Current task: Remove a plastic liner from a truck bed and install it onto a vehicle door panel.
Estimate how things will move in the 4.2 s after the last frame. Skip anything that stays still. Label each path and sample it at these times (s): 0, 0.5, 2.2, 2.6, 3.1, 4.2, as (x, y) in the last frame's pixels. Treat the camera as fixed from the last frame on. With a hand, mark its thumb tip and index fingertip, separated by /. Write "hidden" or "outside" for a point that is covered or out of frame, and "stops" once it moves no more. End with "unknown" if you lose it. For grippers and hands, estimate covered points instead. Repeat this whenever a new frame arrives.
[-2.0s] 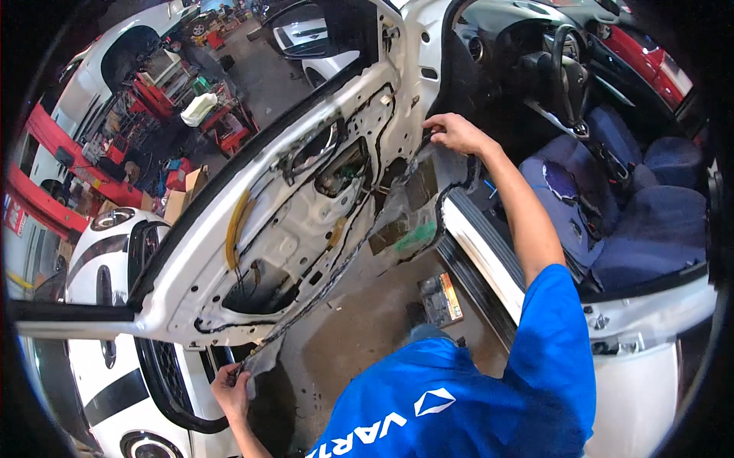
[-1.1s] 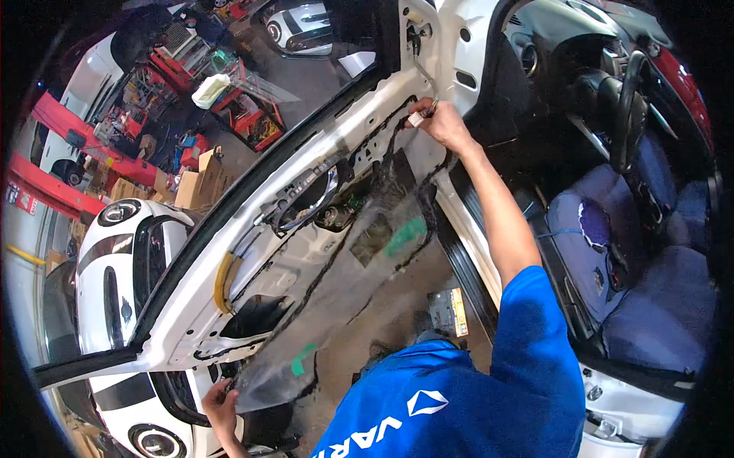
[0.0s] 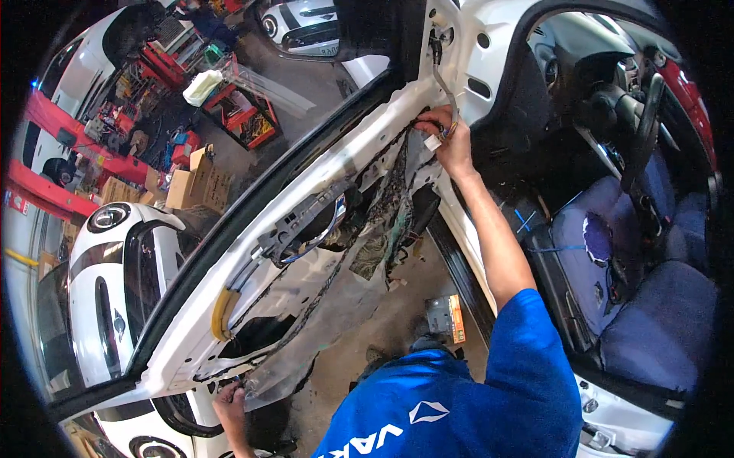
translucent plastic door liner: (346, 284) (357, 274) (361, 279) (353, 273) (365, 274) (359, 266)
left hand: (240, 392)/(239, 385) (240, 389)/(236, 386) (247, 406)/(244, 399) (249, 411)/(248, 404) (248, 408)/(247, 402) (249, 401)/(248, 396)
right hand: (422, 125)/(427, 109) (419, 134)/(428, 130) (433, 134)/(432, 132) (437, 139)/(444, 132) (448, 160)/(451, 153) (428, 119)/(430, 121)

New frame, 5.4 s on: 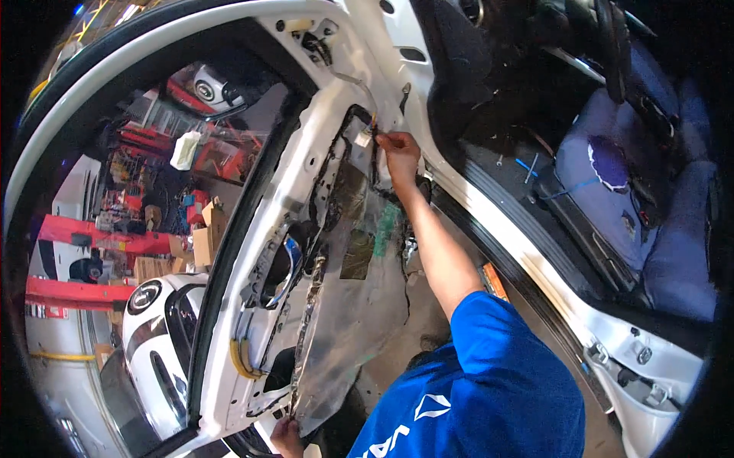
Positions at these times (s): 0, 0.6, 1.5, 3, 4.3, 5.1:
translucent plastic door liner: (353, 286) (346, 299) (348, 297) (354, 278) (352, 279) (349, 286)
right hand: (382, 136)/(387, 137) (330, 173)/(338, 149) (341, 177)/(343, 135) (366, 117)/(354, 107) (380, 119)/(377, 104) (358, 140)/(372, 144)

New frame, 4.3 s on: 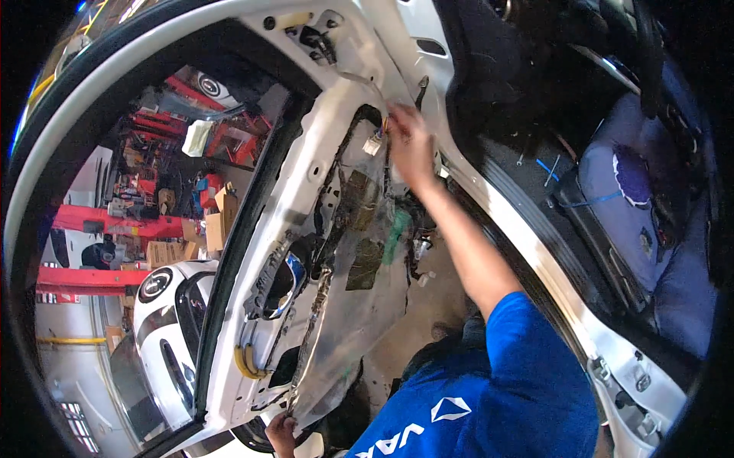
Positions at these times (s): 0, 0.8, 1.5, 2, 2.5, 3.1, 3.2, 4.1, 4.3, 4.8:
translucent plastic door liner: (359, 286) (357, 290) (347, 297) (357, 285) (353, 280) (365, 278) (362, 277) (353, 279) stops
left hand: (290, 418)/(289, 413) (286, 417)/(285, 411) (270, 418)/(269, 414) (275, 414)/(274, 413) (283, 413)/(282, 410) (295, 412)/(295, 411) (295, 411)/(294, 410) (293, 413)/(292, 410) (291, 407)/(292, 405) (289, 410)/(287, 406)
right hand: (395, 118)/(393, 102) (371, 139)/(386, 142) (385, 161)/(384, 161) (391, 134)/(391, 127) (370, 115)/(370, 118) (361, 123)/(373, 116) (363, 121)/(371, 114) (379, 96)/(389, 94) (387, 102)/(398, 98) (401, 138)/(403, 138)

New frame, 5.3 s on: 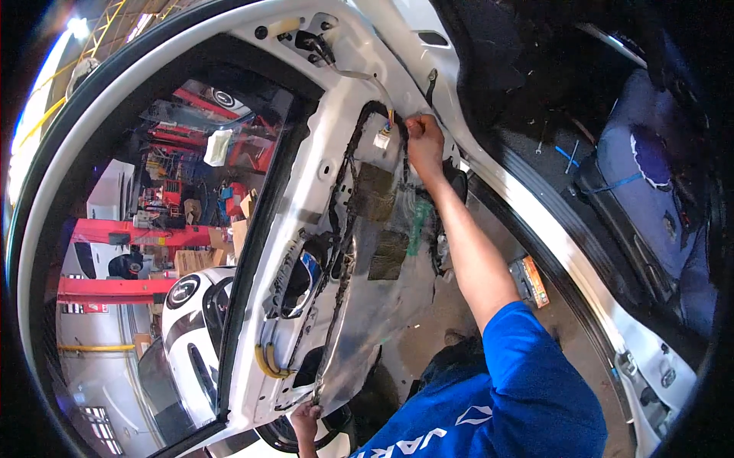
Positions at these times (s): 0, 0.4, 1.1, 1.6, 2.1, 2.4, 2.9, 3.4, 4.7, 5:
translucent plastic door liner: (378, 277) (374, 285) (371, 288) (370, 298) (369, 293) (369, 286) (371, 283) (377, 274) (371, 291) (366, 314)
left hand: (316, 407)/(315, 404) (316, 402)/(315, 400) (316, 400)/(315, 397) (331, 393)/(330, 388) (330, 384)/(331, 381) (327, 388)/(327, 385) (325, 392)/(325, 390) (322, 392)/(319, 390) (310, 392)/(303, 380) (319, 392)/(308, 378)
right hand: (409, 125)/(413, 124) (359, 185)/(367, 149) (364, 149)/(372, 107) (347, 211)/(350, 185) (358, 228)/(350, 203) (351, 222)/(337, 192) (351, 207)/(344, 168) (390, 182)/(393, 145) (417, 300)/(417, 290) (365, 303)/(381, 283)

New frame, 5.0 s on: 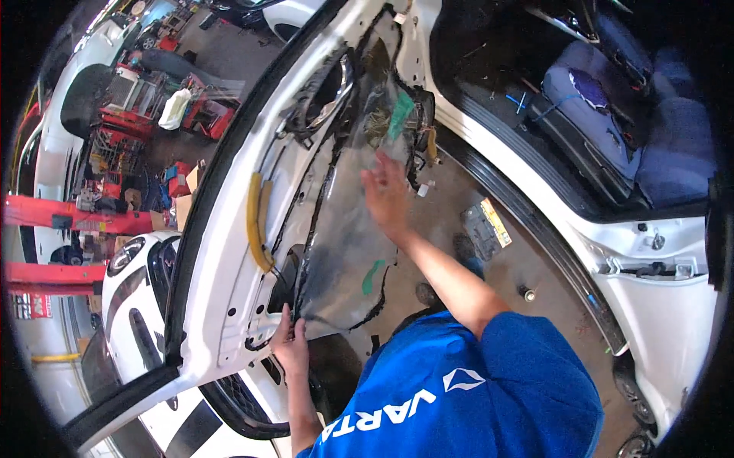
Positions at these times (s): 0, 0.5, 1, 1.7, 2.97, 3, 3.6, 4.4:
translucent plastic door liner: (353, 212) (364, 204) (361, 200) (350, 195) (348, 178) (348, 177) (349, 176) (347, 220)
left hand: (299, 323)/(284, 305) (330, 332)/(303, 322) (282, 325)/(275, 321) (252, 327)/(246, 323) (248, 331)/(235, 330) (248, 332)/(234, 331) (252, 332)/(240, 333) (276, 322)/(269, 313)
right hand: (364, 173)/(379, 155) (356, 94)/(371, 90) (356, 90)/(354, 89) (365, 107)/(365, 92) (345, 120)/(344, 91) (346, 118)/(345, 89) (356, 111)/(346, 82) (310, 204)/(311, 172)

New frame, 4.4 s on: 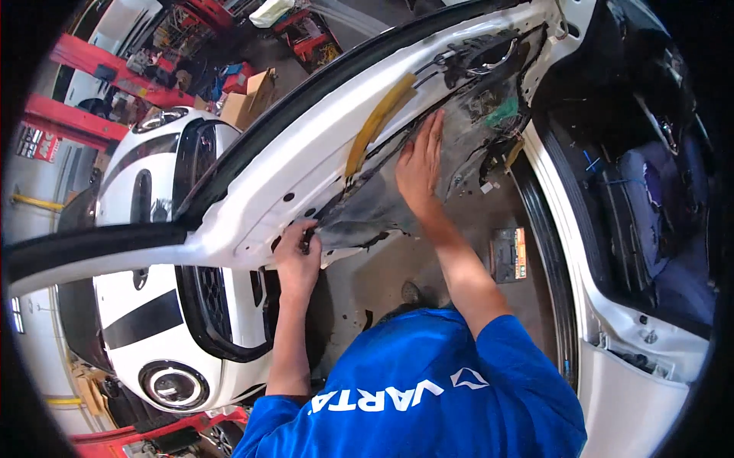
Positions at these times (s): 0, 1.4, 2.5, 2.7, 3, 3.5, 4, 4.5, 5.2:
translucent plastic door liner: (442, 172) (392, 203) (389, 203) (386, 205) (391, 200) (429, 174) (400, 200) (409, 198) (396, 201)
left hand: (313, 237)/(311, 225) (324, 256)/(310, 243) (278, 262)/(271, 262) (275, 256)/(270, 259) (274, 256)/(269, 260) (279, 271)/(275, 273) (267, 261)/(264, 263) (258, 253)/(255, 253) (272, 251)/(269, 254)
right hand: (410, 141)/(430, 113) (376, 161)/(369, 154) (377, 170)/(372, 160) (374, 166)/(375, 155) (397, 172)/(394, 158) (382, 190)/(372, 180) (371, 176)/(366, 160) (362, 163)/(369, 150) (328, 207)/(324, 198)

